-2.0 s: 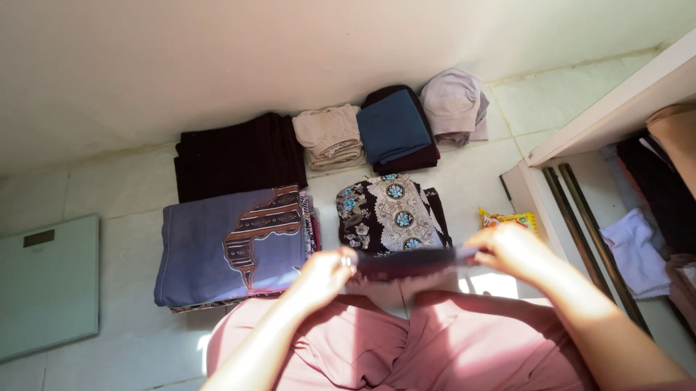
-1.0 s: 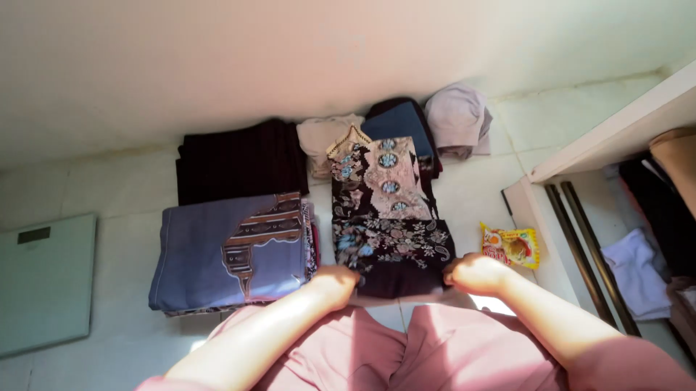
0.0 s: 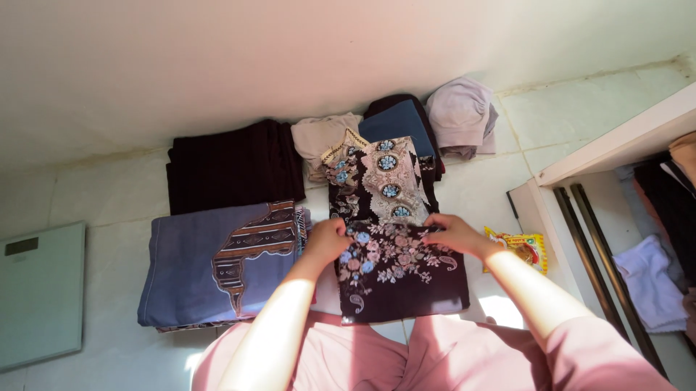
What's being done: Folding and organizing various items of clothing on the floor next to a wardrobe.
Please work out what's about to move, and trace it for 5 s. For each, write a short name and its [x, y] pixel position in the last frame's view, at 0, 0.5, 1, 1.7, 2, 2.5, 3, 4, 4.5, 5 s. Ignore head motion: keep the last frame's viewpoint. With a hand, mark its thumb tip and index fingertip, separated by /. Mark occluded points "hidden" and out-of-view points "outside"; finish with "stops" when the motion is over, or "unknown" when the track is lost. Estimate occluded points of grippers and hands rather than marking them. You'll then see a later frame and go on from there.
black floral scarf: [394, 239] [389, 214] [387, 215] [382, 209] [382, 213] [399, 231] [400, 254] [402, 277] [395, 276] [393, 271]
left hand: [349, 239]/[337, 236] [379, 252]/[361, 212] [382, 268]/[364, 218] [360, 216]/[347, 181] [362, 280]/[359, 260] [373, 314]/[375, 285] [352, 207]/[336, 196] [379, 232]/[370, 225] [354, 219]/[350, 223] [342, 203]/[336, 195]
right hand: [425, 238]/[425, 230] [407, 230]/[411, 198] [403, 250]/[417, 213] [412, 218]/[417, 187] [426, 280]/[405, 253] [422, 282]/[428, 282] [421, 290]/[417, 272] [394, 239]/[385, 223] [383, 214]/[384, 206] [408, 192]/[417, 183]

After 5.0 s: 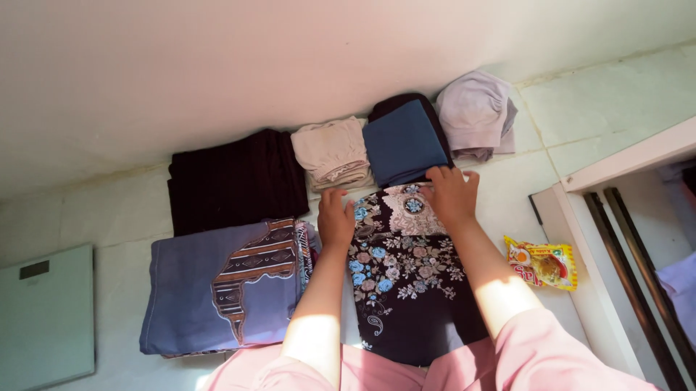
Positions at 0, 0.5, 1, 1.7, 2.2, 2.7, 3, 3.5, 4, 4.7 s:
black floral scarf: [408, 272] [416, 271] [418, 253] [417, 260] [413, 239] [414, 238] [423, 241] [433, 211] [413, 248] [409, 248]
left hand: [352, 204]/[345, 195] [367, 306]/[390, 287] [363, 288]/[388, 270] [373, 266]/[367, 262] [363, 242]/[347, 233] [409, 253]/[395, 220] [395, 239]/[370, 212] [385, 226]/[376, 207] [368, 302]/[376, 272] [351, 272]/[359, 263]
right hand: [422, 189]/[430, 179] [483, 282]/[452, 274] [479, 270]/[462, 258] [463, 260]/[459, 254] [459, 239]/[473, 215] [408, 242]/[418, 211] [441, 224]/[471, 203] [482, 217]/[477, 194] [478, 287]/[469, 276] [412, 265]/[413, 252]

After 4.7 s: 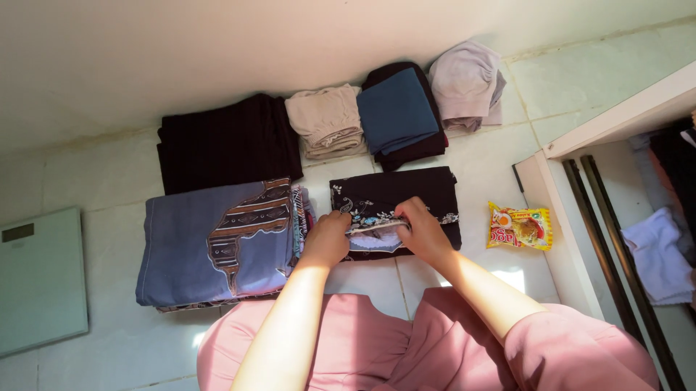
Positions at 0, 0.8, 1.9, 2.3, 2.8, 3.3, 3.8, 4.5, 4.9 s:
black floral scarf: [395, 211] [398, 212] [400, 214] [403, 212] [399, 213] [401, 220] [397, 217] [392, 218] [408, 233]
left hand: [339, 235]/[347, 226] [346, 225]/[353, 225] [357, 215]/[360, 211] [369, 229]/[371, 220] [368, 229]/[369, 224] [371, 247]/[369, 235] [367, 241]/[369, 236] [361, 212]/[344, 187] [371, 226]/[362, 227]
right hand: [398, 227]/[399, 214] [394, 260]/[383, 252] [369, 233]/[370, 227] [385, 223]/[394, 224] [392, 223]/[399, 224] [425, 240]/[430, 226] [432, 232]/[427, 227] [429, 204]/[448, 180] [441, 220]/[441, 220]

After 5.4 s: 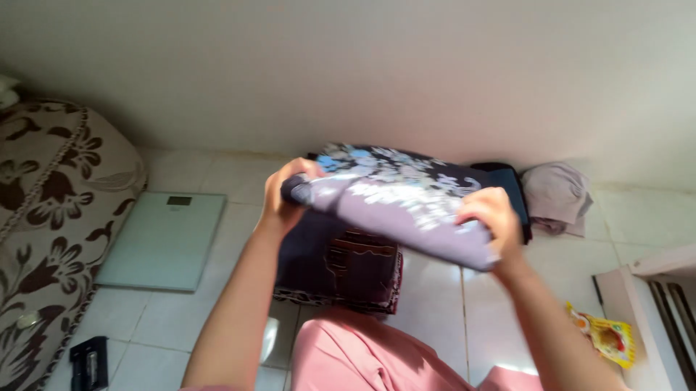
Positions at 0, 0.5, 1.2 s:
black floral scarf: [391, 204] [330, 256] [324, 247]
left hand: [314, 184]/[314, 183] [277, 255]/[277, 251] [281, 229]/[270, 206]
right hand: [459, 233]/[458, 224] [382, 283]/[368, 269] [354, 238]/[347, 216]

